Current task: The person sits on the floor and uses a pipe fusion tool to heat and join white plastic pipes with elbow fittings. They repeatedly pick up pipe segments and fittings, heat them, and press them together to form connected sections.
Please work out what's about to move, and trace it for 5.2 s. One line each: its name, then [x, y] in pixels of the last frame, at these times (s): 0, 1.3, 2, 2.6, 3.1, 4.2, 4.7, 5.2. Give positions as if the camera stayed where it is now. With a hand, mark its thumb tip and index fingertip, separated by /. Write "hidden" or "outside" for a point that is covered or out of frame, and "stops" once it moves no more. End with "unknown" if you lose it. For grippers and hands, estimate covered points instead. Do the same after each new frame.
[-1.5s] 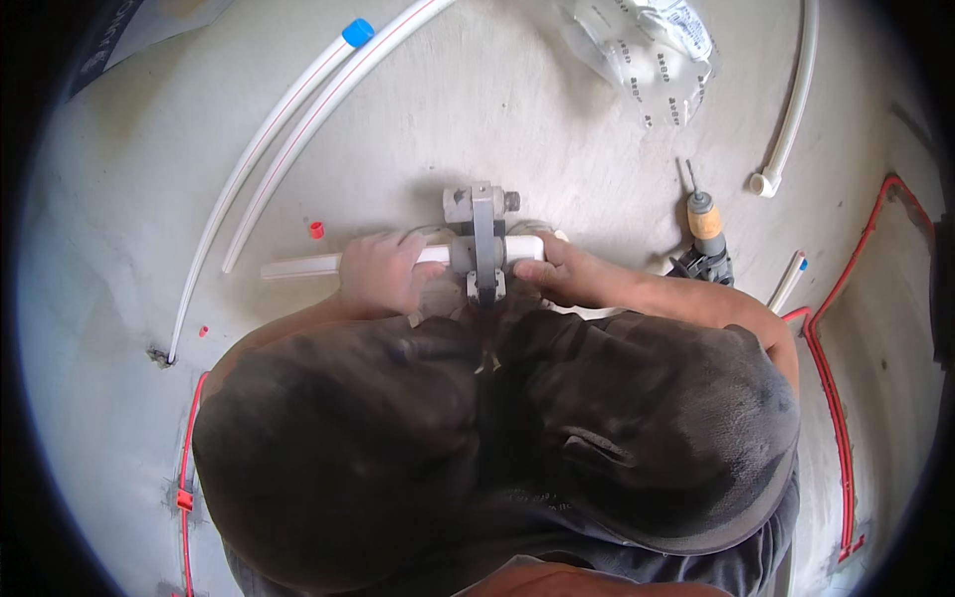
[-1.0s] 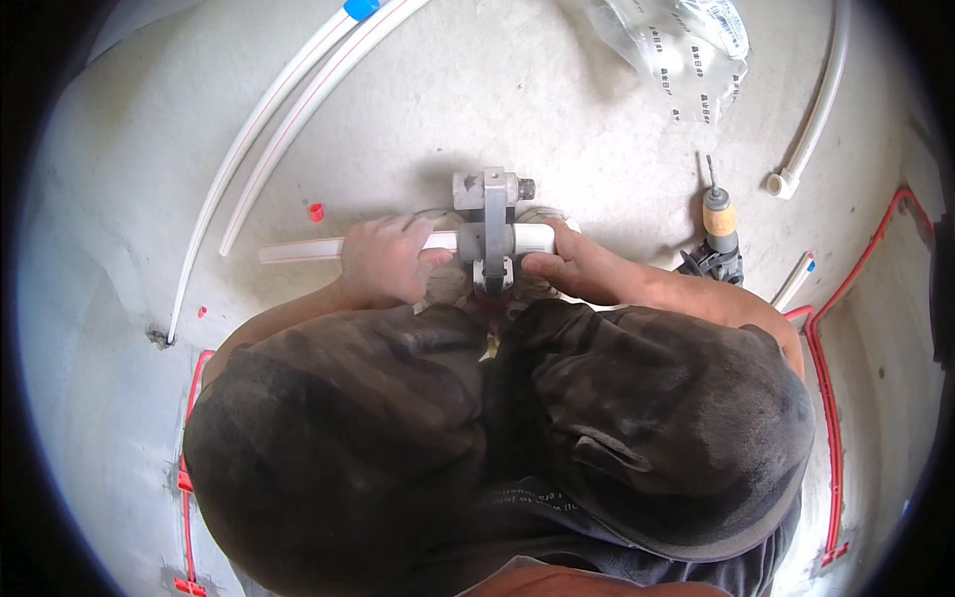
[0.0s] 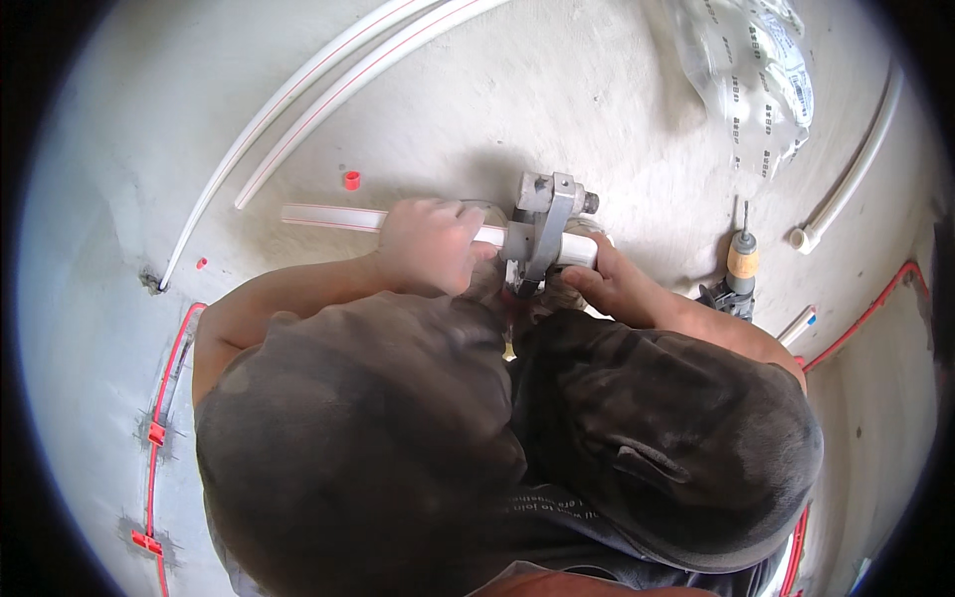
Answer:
short white pipe with red stripe: [392, 222] [392, 222] [393, 212] [392, 209] [390, 220] [362, 247] [459, 276] [437, 304]
white elbow fitting: [577, 251] [574, 247] [576, 236] [577, 236] [578, 245] [581, 249] [687, 306] [680, 337]
left hand: [486, 251]/[464, 233] [467, 243]/[467, 225] [462, 228]/[461, 213] [464, 228]/[462, 211] [479, 245]/[457, 221] [428, 266]/[407, 246] [565, 310]/[566, 270] [561, 336]/[564, 311]
right hand: [562, 272]/[554, 239] [561, 265]/[560, 233] [561, 259]/[562, 224] [562, 257]/[557, 226] [571, 249]/[567, 236] [588, 238]/[572, 248] [658, 331]/[692, 269] [643, 372]/[685, 294]

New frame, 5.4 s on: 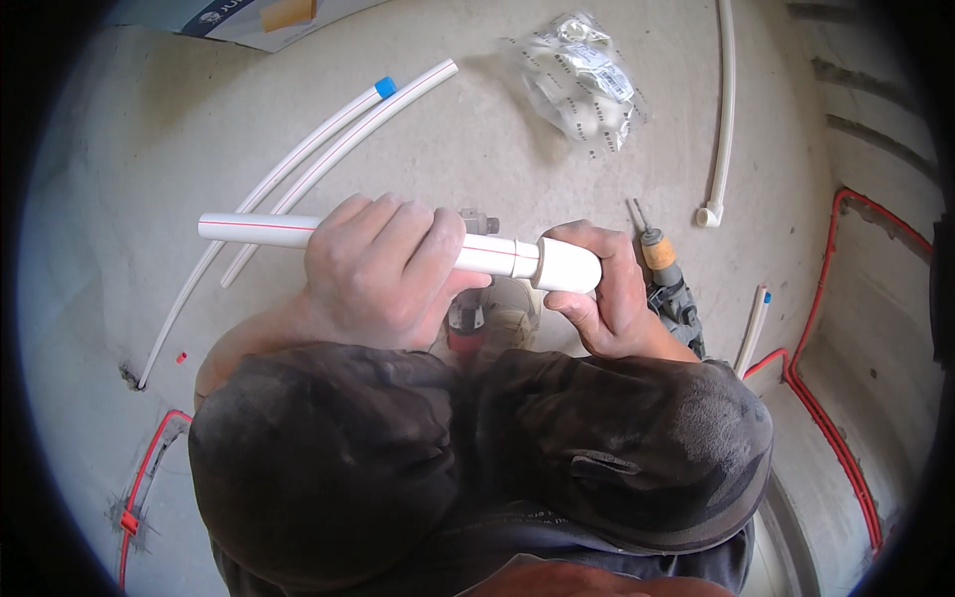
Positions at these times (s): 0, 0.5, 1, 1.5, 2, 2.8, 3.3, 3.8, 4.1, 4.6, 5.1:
short white pipe with red stripe: [369, 240] [352, 246] [341, 248] [335, 253] [233, 87] [172, 497] [225, 500] hidden outside [644, 9] [635, 39]
white elbow fitting: [567, 267] [556, 278] [546, 283] [537, 280] [543, 206] [492, 335] [487, 371] [583, 251] [572, 233] [542, 256] [525, 288]
left hand: [464, 276]/[451, 228] [458, 283]/[452, 238] [458, 285]/[447, 249] [456, 283]/[437, 258] unknown
right hand: [540, 307]/[553, 239] [522, 312]/[527, 269] [511, 322]/[514, 278] [509, 320]/[514, 262] [540, 258]/[506, 172] [450, 394]/[434, 325] [439, 393]/[473, 342] [641, 171]/[537, 193] [611, 139]/[541, 218] [538, 193]/[506, 239] [449, 332]/[480, 243]

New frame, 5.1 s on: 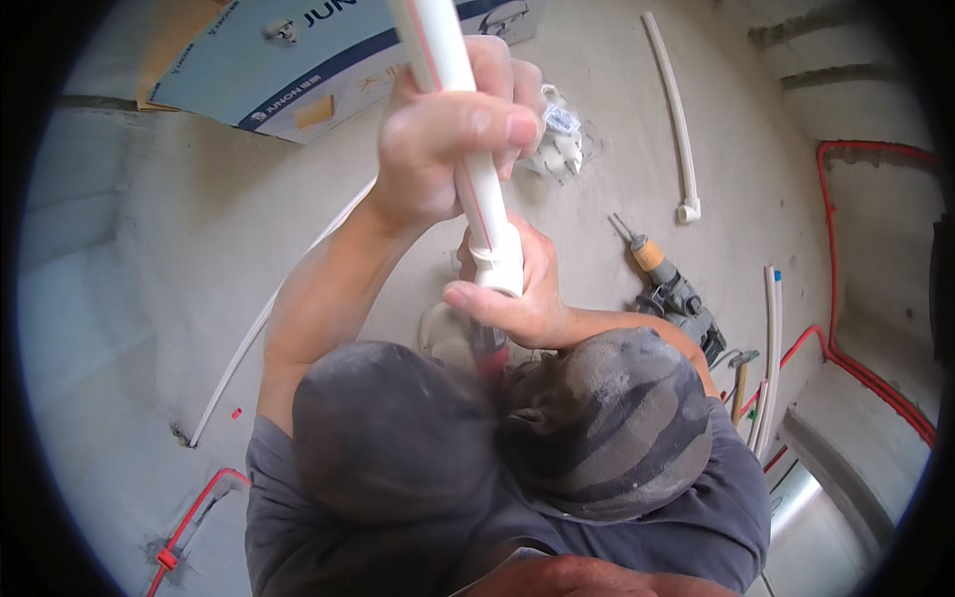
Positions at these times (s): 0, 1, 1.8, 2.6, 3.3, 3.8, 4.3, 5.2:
short white pipe with red stripe: [455, 104] [528, 115] [476, 133] [467, 178] [425, 106] [454, 145] [446, 177] [515, 374]
white elbow fitting: [498, 261] [503, 277] [499, 293] [493, 305] [495, 273] [503, 292] [502, 307] [484, 269]
left hand: [512, 121]/[473, 131] [576, 163]/[541, 165] [528, 119]/[497, 139] [519, 205]/[486, 190] [480, 68]/[460, 101] [500, 125]/[466, 145] [500, 191]/[463, 182] [555, 352]/[525, 333]
right hand: [451, 296]/[465, 237] [470, 306]/[469, 262] [488, 320]/[466, 306] [468, 340]/[458, 309] [465, 309]/[468, 282] [472, 319]/[477, 293] [469, 335]/[469, 304] [466, 342]/[486, 326]

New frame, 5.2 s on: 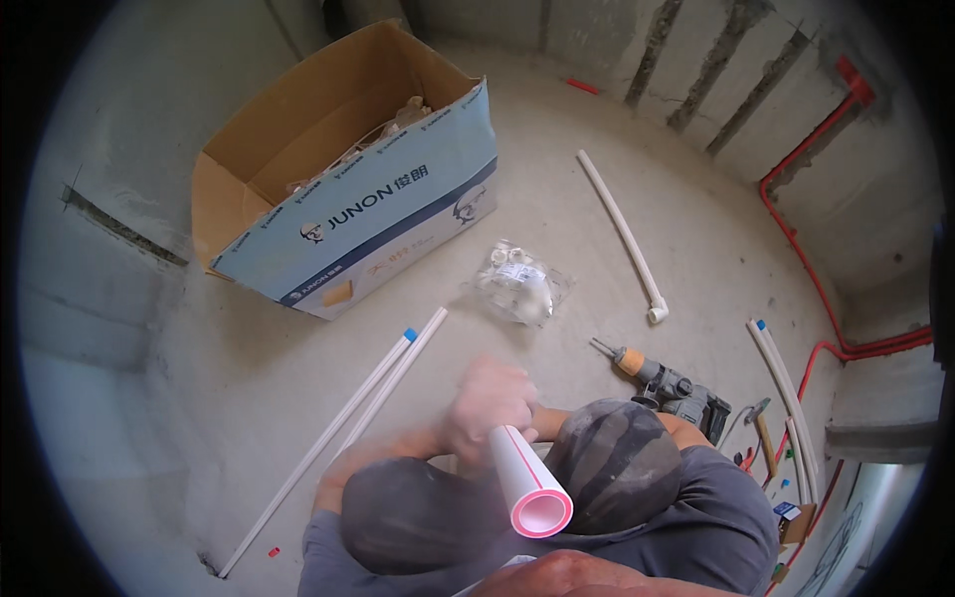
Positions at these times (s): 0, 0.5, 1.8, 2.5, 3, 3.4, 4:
short white pipe with red stripe: [510, 455] [429, 286] [517, 426] [470, 387] [602, 235] [599, 260] [609, 260]
white elbow fitting: [481, 400] [473, 390] hidden hidden [634, 295] [627, 311] [645, 313]
left hand: [534, 435]/[511, 427] [466, 283]/[448, 294] [537, 413]/[526, 413] [518, 391]/[517, 367] [467, 361]/[461, 351] [462, 355]/[457, 353] [382, 294]/[376, 287]
right hand: [477, 450]/[489, 435] [454, 407]/[456, 383] [483, 432]/[462, 402] [474, 409]/[467, 368] [612, 296]/[616, 289] [616, 311]/[632, 306] [746, 348]/[759, 335]

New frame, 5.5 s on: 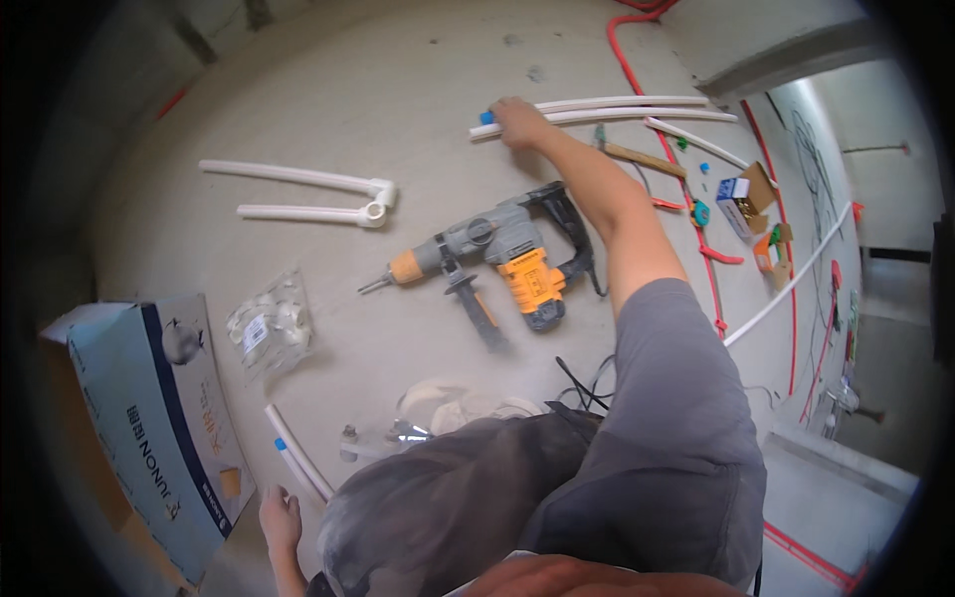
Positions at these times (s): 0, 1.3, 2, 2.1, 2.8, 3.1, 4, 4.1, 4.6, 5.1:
long white pipe with red stripe: [303, 460] [303, 460] [303, 460] [303, 460] [303, 460] [280, 503] outside outside [166, 279] [230, 492]
left hand: [292, 501]/[285, 498] [307, 467]/[299, 464] [410, 489]/[405, 490] [431, 487]/[427, 488] [376, 508]/[360, 507] [352, 512]/[335, 514] [300, 519]/[272, 506] [344, 544]/[322, 541] [185, 373]/[134, 352] [276, 489]/[272, 487]
right hand: [509, 129]/[495, 116] [522, 161]/[515, 135] [482, 156]/[470, 137] [449, 158]/[435, 140] [409, 155]/[392, 140] [388, 188]/[361, 174] outside outside [133, 286]/[142, 297] [252, 115]/[267, 145]

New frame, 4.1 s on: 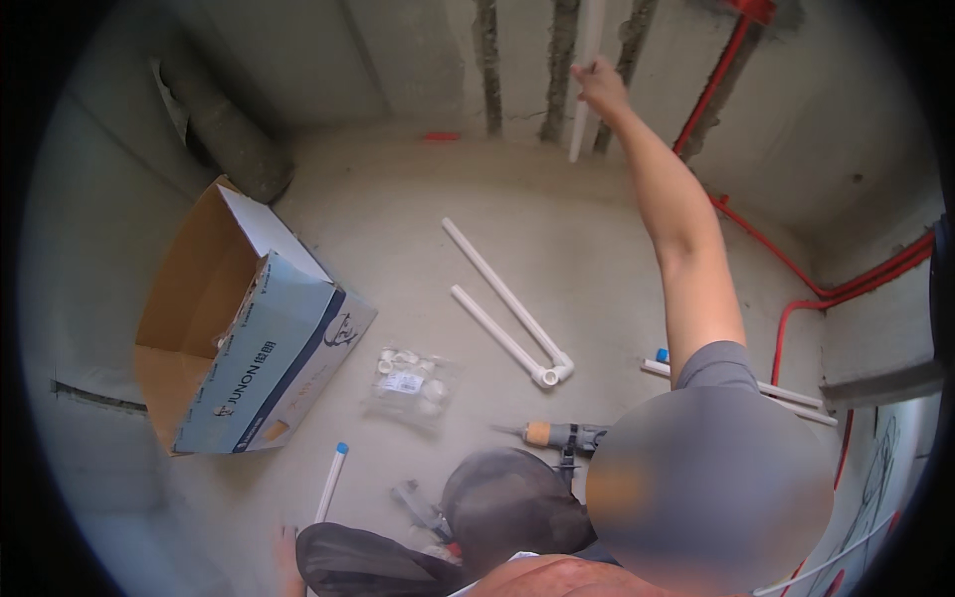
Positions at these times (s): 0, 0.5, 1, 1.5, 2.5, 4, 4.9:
long white pipe with red stripe: [588, 63] [382, 318] [339, 446] [308, 472] [268, 484] [329, 500] [309, 518]
left hand: [311, 539]/[294, 522] [347, 382]/[324, 340] [306, 472]/[305, 469] [279, 480]/[281, 478] [232, 491]/[245, 484] [345, 493]/[341, 488] [331, 500]/[327, 501]
right hand: [572, 63]/[588, 72] [372, 317]/[368, 324] [532, 283]/[528, 311] [444, 427]/[422, 413] [352, 456]/[349, 446] [423, 431]/[429, 426] [432, 381]/[431, 376]

